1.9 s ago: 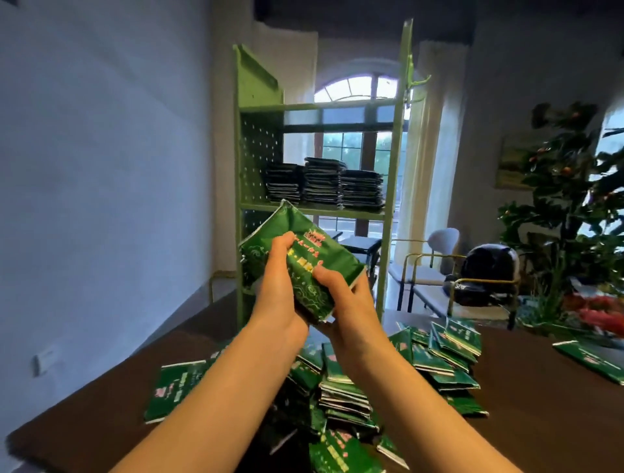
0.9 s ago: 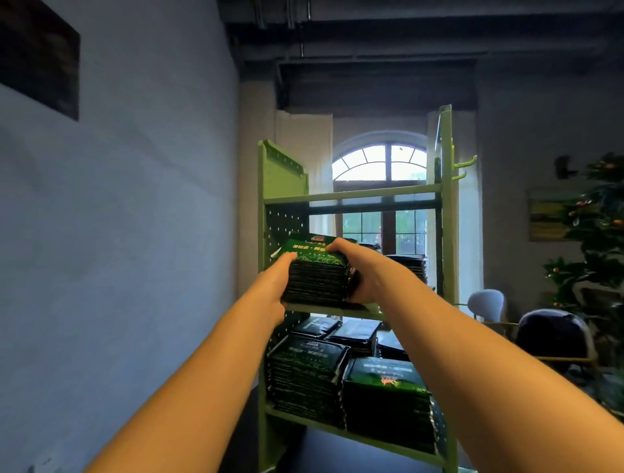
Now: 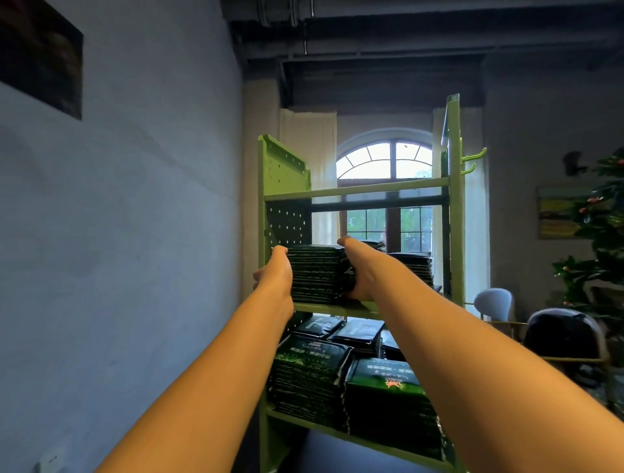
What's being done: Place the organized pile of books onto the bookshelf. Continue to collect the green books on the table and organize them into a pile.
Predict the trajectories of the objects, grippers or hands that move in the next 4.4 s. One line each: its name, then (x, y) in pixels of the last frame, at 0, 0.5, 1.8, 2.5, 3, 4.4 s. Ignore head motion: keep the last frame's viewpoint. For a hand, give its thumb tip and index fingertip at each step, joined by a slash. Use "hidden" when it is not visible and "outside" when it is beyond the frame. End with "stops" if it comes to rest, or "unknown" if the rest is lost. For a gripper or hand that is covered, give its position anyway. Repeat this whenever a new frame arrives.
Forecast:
stack of green booklets: (318, 274) (327, 276) outside stops
left hand: (285, 250)/(279, 261) (315, 257)/(300, 256) outside outside outside outside
right hand: (332, 246)/(329, 264) (344, 250)/(340, 268) outside outside outside outside

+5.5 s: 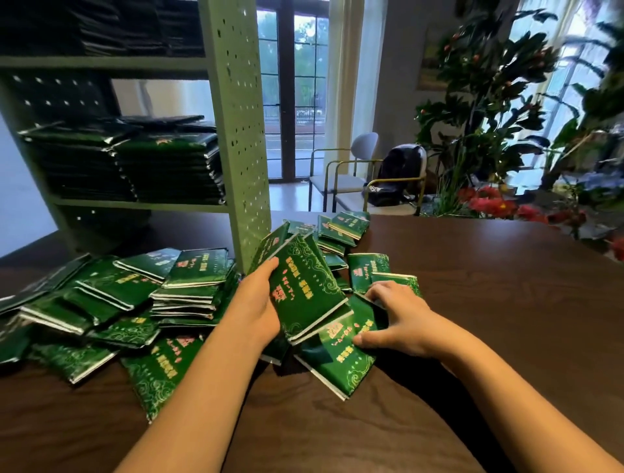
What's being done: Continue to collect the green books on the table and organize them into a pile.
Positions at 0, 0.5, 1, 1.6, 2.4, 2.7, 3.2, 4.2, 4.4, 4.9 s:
gathered stack of green booklets: (302, 288) (313, 281) (324, 309) (335, 314) (328, 308) (324, 308) (327, 323) (317, 303) stops
green booklet: (341, 349) (398, 283) (392, 298) (335, 307) (328, 303) (324, 304) hidden hidden hidden hidden
green booklet: (398, 286) (398, 286) (398, 286) (398, 286) (384, 294) (403, 307) (354, 290) (318, 295) stops
green booklet: (369, 269) (369, 269) (369, 269) (369, 269) (369, 269) (369, 269) (371, 275) (377, 287) (375, 287) (375, 292)
left hand: (284, 258)/(302, 262) (300, 268)/(300, 257) (327, 276)/(311, 258) (327, 281)/(333, 282) (308, 286)/(318, 285) (308, 284)/(318, 284) (311, 279)/(330, 284) (305, 267)/(305, 268) (304, 266)/(302, 268) (302, 266)/(299, 268)
right hand: (348, 335)/(361, 301) (402, 249)/(411, 224) (388, 261)/(390, 227) (396, 263)/(386, 237) (374, 300)/(381, 277) (389, 299)/(395, 253) (359, 290)/(355, 242) (380, 287)/(394, 266) (370, 284)/(394, 260) (381, 307)/(385, 249)

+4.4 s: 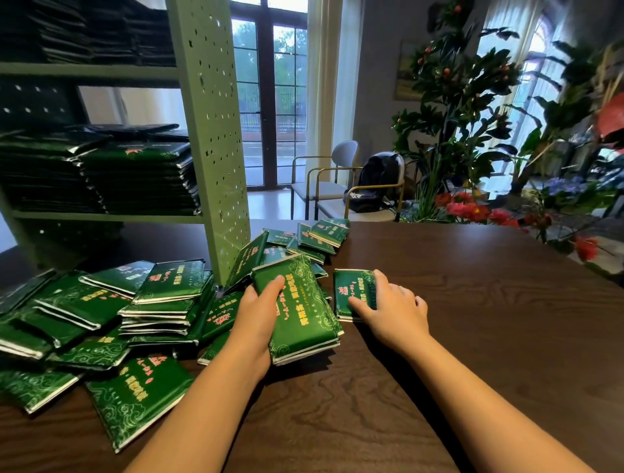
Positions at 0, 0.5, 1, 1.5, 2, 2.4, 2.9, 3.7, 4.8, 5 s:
gathered stack of green booklets: (297, 312) (296, 312) (298, 314) (301, 317) (281, 292) (264, 288) (277, 287) (275, 287) (291, 297) (291, 296)
green booklet: (355, 295) (353, 300) (362, 292) (315, 294) (276, 282) (253, 276) (262, 274) (271, 279) (291, 288) (290, 288)
green booklet: hidden hidden hidden hidden (315, 236) (310, 234) (304, 236) (360, 294) (350, 298) (369, 273)
left hand: (283, 277)/(282, 278) (281, 277)/(278, 278) (289, 272)/(274, 280) (283, 271)/(269, 278) (278, 247)/(243, 254) (247, 257)/(237, 264) (263, 253)/(237, 261) (268, 251)/(248, 253) (289, 257)/(275, 258) (287, 254)/(269, 256)
right hand: (350, 292)/(373, 267) (360, 315)/(364, 257) (380, 292)/(371, 263) (334, 297)/(328, 263) (313, 257)/(308, 237) (295, 247)/(304, 214) (279, 251)/(293, 243) (374, 268)/(370, 244) (336, 291)/(357, 250) (362, 262)/(382, 229)

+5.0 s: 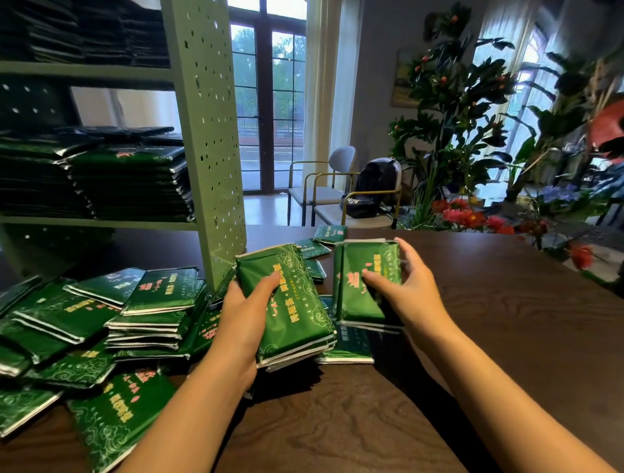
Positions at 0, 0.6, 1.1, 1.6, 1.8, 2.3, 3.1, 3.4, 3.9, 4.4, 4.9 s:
gathered stack of green booklets: (288, 307) (305, 313) (301, 310) (272, 298) (275, 300) (281, 307) (285, 312) (308, 323) (309, 320) (261, 287) (271, 292)
green booklet: (369, 283) (319, 309) (303, 305) (273, 291) (276, 295) (282, 300) (286, 308) hidden hidden hidden hidden
green booklet: (346, 343) (346, 343) (346, 343) (342, 336) (340, 332) (328, 322) (360, 301) (328, 323) (312, 315) (250, 275) (250, 278)
left hand: (284, 264)/(265, 265) (269, 262)/(247, 256) (311, 263)/(269, 252) (259, 259)/(250, 264) (264, 259)/(247, 265) (278, 258)/(238, 267) (301, 271)/(250, 254) (286, 259)/(256, 256) (321, 274)/(278, 264) (241, 252)/(214, 265) (250, 259)/(200, 278)
right hand: (361, 271)/(382, 238) (310, 298)/(314, 266) (332, 272)/(323, 253) (334, 331)/(338, 273) (339, 329)/(333, 271) (336, 306)/(340, 283) (362, 267)/(361, 231) (334, 289)/(331, 246) (327, 270)/(325, 239) (320, 245)/(318, 239) (298, 242)/(304, 231)

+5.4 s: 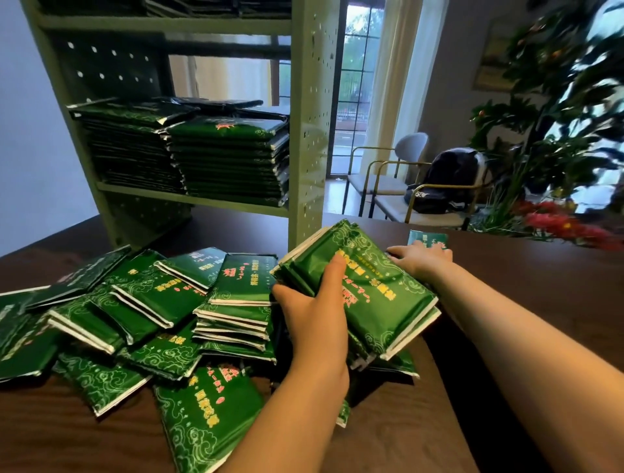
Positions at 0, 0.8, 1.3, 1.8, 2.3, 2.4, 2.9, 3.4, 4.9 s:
gathered stack of green booklets: (359, 295) (354, 295) (359, 299) (381, 309) (393, 319) (390, 318) (389, 312) (395, 314) outside
green booklet: (366, 290) (360, 289) (366, 293) (390, 308) hidden hidden hidden hidden hidden
green booklet: hidden (473, 373) (510, 376) (518, 316) (439, 324) (433, 326) (416, 313) (424, 316) hidden
green booklet: (428, 242) outside outside outside outside outside (548, 374) outside hidden
left hand: (341, 255)/(286, 270) (354, 250)/(274, 264) (367, 254)/(289, 252) (392, 268)/(302, 243) (412, 269)/(331, 248) (430, 275)/(330, 249) (406, 272)/(322, 250) (422, 275)/(328, 245) outside/(339, 351)
right hand: (383, 254)/(387, 248) (464, 312)/(459, 323) (462, 340)/(468, 328) (482, 292)/(481, 256) (446, 325)/(414, 265) (449, 307)/(435, 253) (528, 358)/(488, 323) (535, 342)/(545, 330) outside/(403, 339)

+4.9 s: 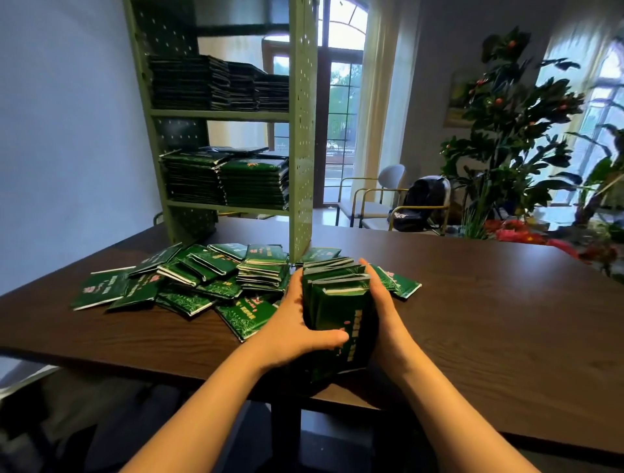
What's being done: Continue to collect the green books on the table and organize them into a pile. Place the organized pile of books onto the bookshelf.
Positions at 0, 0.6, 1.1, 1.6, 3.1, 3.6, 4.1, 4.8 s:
gathered stack of green booklets: (337, 314) (338, 315) (310, 275) (243, 163) (237, 78) (241, 82) (245, 85) (247, 73)
green booklet: (343, 322) (344, 333) (308, 279) (223, 134) hidden hidden hidden hidden
left hand: (342, 335)/(316, 265) (356, 329)/(325, 280) (338, 266)/(304, 239) (245, 138)/(250, 155) (228, 89)/(234, 100) (241, 104)/(249, 105) (236, 103)/(247, 105) (249, 167)/(253, 173)
right hand: (357, 273)/(345, 256) (377, 275)/(333, 274) (353, 206)/(333, 224) (232, 133)/(236, 149) (250, 107)/(242, 55) (258, 101)/(245, 51) (259, 106)/(241, 47) (278, 173)/(270, 168)

